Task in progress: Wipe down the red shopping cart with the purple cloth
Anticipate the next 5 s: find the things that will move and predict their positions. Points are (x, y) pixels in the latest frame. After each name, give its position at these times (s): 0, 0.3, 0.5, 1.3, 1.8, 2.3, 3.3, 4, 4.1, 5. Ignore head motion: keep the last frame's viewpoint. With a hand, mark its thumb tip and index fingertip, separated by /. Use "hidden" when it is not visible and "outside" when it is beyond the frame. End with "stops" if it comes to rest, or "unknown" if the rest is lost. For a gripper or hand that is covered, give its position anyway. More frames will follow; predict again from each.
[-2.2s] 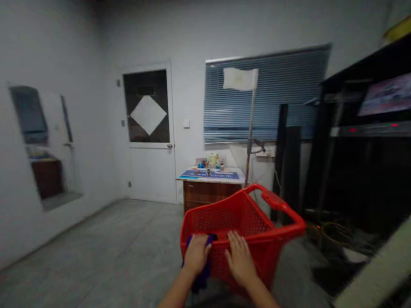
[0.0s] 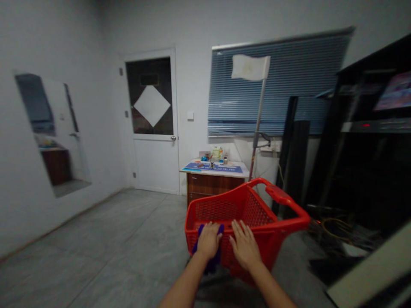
red shopping cart: (239, 216) (239, 218) (237, 218) (236, 219) (237, 220) (235, 218) (236, 219) (230, 221) (230, 221) (232, 217)
purple cloth: (209, 249) (208, 247) (218, 249) (214, 245) (217, 247) (226, 249) (219, 247) (205, 244) (207, 244) (221, 249)
left hand: (218, 234)/(220, 225) (220, 235)/(220, 225) (228, 234)/(229, 224) (223, 235)/(225, 225) (226, 233)/(226, 225) (236, 233)/(236, 224) (228, 233)/(228, 226) (213, 231)/(214, 224) (216, 231)/(218, 224) (227, 233)/(228, 222)
right hand: (231, 236)/(233, 223) (237, 237)/(239, 223) (237, 236)/(238, 223) (236, 236)/(238, 223) (240, 235)/(242, 220) (243, 234)/(246, 221) (242, 236)/(246, 222) (236, 240)/(239, 223) stops

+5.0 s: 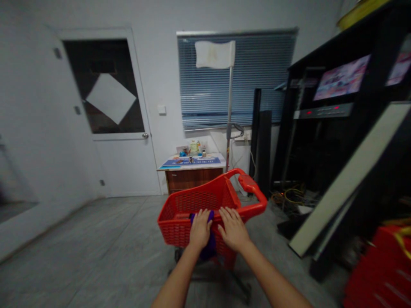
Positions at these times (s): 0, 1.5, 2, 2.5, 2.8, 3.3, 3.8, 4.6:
purple cloth: (205, 237) (205, 236) (204, 235) (204, 235) (216, 238) (211, 238) (218, 236) (224, 236)
left hand: (209, 221)/(210, 211) (209, 220)/(211, 210) (209, 220)/(211, 211) (210, 220)/(212, 212) (219, 220)/(221, 211) (215, 221)/(217, 213) (222, 220)/(223, 211) (227, 220)/(228, 209)
right hand: (218, 225)/(218, 210) (216, 224)/(219, 209) (216, 224)/(218, 210) (224, 223)/(226, 208) (225, 225)/(226, 209) (237, 224)/(236, 207) stops

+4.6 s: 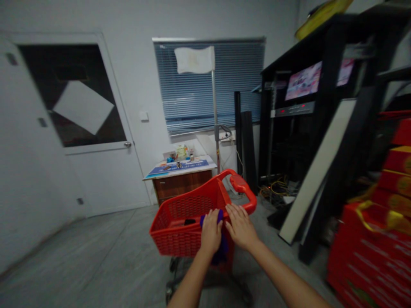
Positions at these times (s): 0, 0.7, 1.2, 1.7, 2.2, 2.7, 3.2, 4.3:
red shopping cart: (202, 210) (201, 210) (201, 210) (200, 210) (200, 208) (199, 209) (201, 202) (204, 200)
purple cloth: (216, 239) (218, 239) (219, 236) (215, 239) (210, 238) (218, 237) (204, 238) (202, 237)
left hand: (218, 222)/(218, 211) (221, 221)/(222, 209) (223, 220)/(224, 209) (219, 221)/(220, 210) (211, 220)/(213, 211) (222, 217)/(224, 207) (206, 216)/(209, 208) (206, 216)/(208, 207)
right hand: (226, 222)/(225, 207) (235, 217)/(231, 203) (234, 216)/(231, 203) (232, 218)/(230, 203) (238, 217)/(234, 202) (231, 219)/(229, 202) (212, 227)/(212, 209) (223, 216)/(220, 207)

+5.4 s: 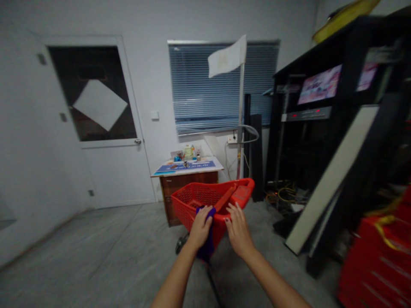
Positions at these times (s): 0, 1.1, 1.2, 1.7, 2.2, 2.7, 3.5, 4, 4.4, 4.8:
purple cloth: (205, 236) (205, 241) (207, 241) (201, 241) (199, 245) (189, 238) (186, 233) (186, 232) (187, 236) (190, 230)
left hand: (211, 217)/(213, 208) (213, 217)/(215, 209) (212, 218)/(215, 210) (208, 215)/(210, 209) (205, 221)/(208, 212) (198, 220)/(201, 211) (192, 216)/(194, 207) (194, 215)/(196, 207) (192, 215)/(193, 207) (200, 215)/(201, 206)
right hand: (227, 219)/(226, 208) (220, 221)/(221, 209) (220, 223)/(221, 208) (227, 220)/(227, 203) (227, 219)/(225, 202) (217, 220)/(214, 205) (211, 221)/(207, 206) (214, 220)/(213, 203) stops

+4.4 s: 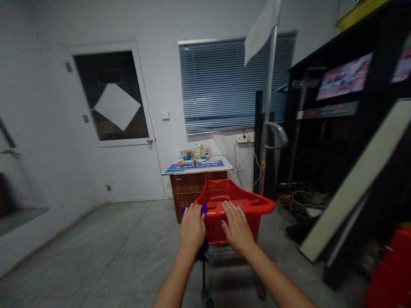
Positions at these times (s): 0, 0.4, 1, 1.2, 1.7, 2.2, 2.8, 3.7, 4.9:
purple cloth: (197, 234) (201, 228) (199, 230) (199, 227) (199, 226) (198, 227) (203, 230) (208, 228) (215, 232)
left hand: (202, 214)/(203, 205) (211, 213)/(212, 205) (208, 213)/(209, 205) (212, 212)/(213, 204) (212, 214)/(214, 205) (208, 212)/(209, 203) (215, 209)/(216, 201) (218, 206)/(219, 199) (225, 206)/(224, 199)
right hand: (224, 220)/(223, 203) (222, 221)/(222, 203) (221, 222)/(221, 203) (220, 221)/(221, 203) (221, 220)/(220, 203) (229, 220)/(228, 203) (226, 221)/(226, 203) (237, 222)/(236, 205) (235, 221)/(233, 205)

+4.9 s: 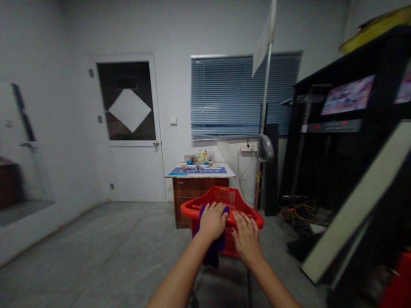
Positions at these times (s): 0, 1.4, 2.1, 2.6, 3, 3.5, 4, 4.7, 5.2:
red shopping cart: (225, 210) (226, 208) (223, 207) (218, 207) (220, 212) (218, 207) (214, 207) (214, 207) (216, 210)
purple cloth: (214, 237) (211, 235) (213, 235) (210, 236) (205, 233) (210, 236) (205, 241) (202, 236) (201, 239)
left hand: (225, 212)/(225, 205) (224, 213)/(223, 205) (226, 216)/(227, 208) (225, 220)/(226, 209) (214, 216)/(215, 206) (221, 221)/(223, 211) (211, 221)/(215, 211) (211, 221)/(215, 211) (207, 218)/(210, 210)
right hand: (234, 228)/(234, 212) (235, 229)/(235, 212) (232, 230)/(231, 213) (238, 232)/(237, 215) (235, 232)/(235, 215) (240, 232)/(240, 215) (224, 235)/(224, 216) (221, 235)/(224, 216) (224, 234)/(229, 215)

